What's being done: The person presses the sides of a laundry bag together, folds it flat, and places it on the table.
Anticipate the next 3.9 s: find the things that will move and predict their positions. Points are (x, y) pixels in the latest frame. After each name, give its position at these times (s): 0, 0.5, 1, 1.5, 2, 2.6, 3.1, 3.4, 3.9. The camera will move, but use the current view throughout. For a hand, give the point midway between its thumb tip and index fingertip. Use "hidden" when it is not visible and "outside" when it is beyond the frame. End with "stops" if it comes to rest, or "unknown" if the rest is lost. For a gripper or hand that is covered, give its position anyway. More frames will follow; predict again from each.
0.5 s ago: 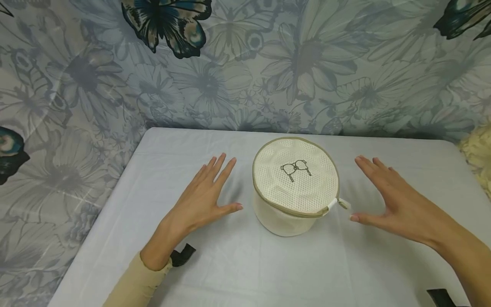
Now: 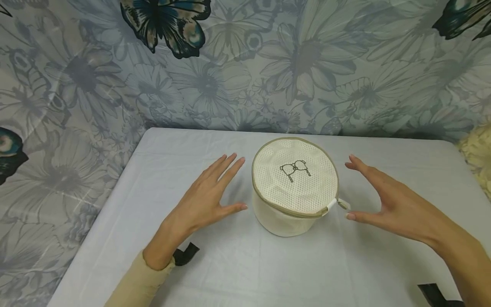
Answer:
round cream mesh laundry bag: (295, 184) (295, 184) (295, 184) (294, 184) (293, 186) (293, 188) (292, 190) (291, 192) (290, 195)
left hand: (251, 183) (264, 181) (269, 179) (270, 179) (271, 179) (274, 183) (275, 187) (275, 189) (275, 193)
right hand: (358, 188) (344, 186) (336, 187) (334, 188) (331, 188) (327, 192) (324, 194) (321, 196) (320, 199)

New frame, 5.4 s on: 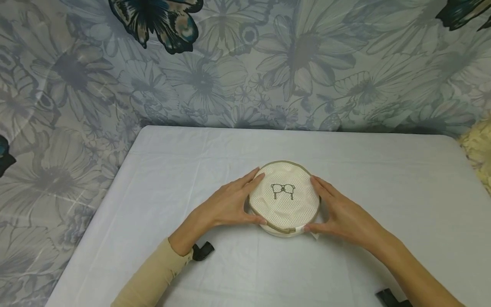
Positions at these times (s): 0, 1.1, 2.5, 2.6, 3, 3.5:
left hand: (272, 198) (273, 201) (285, 206) stops

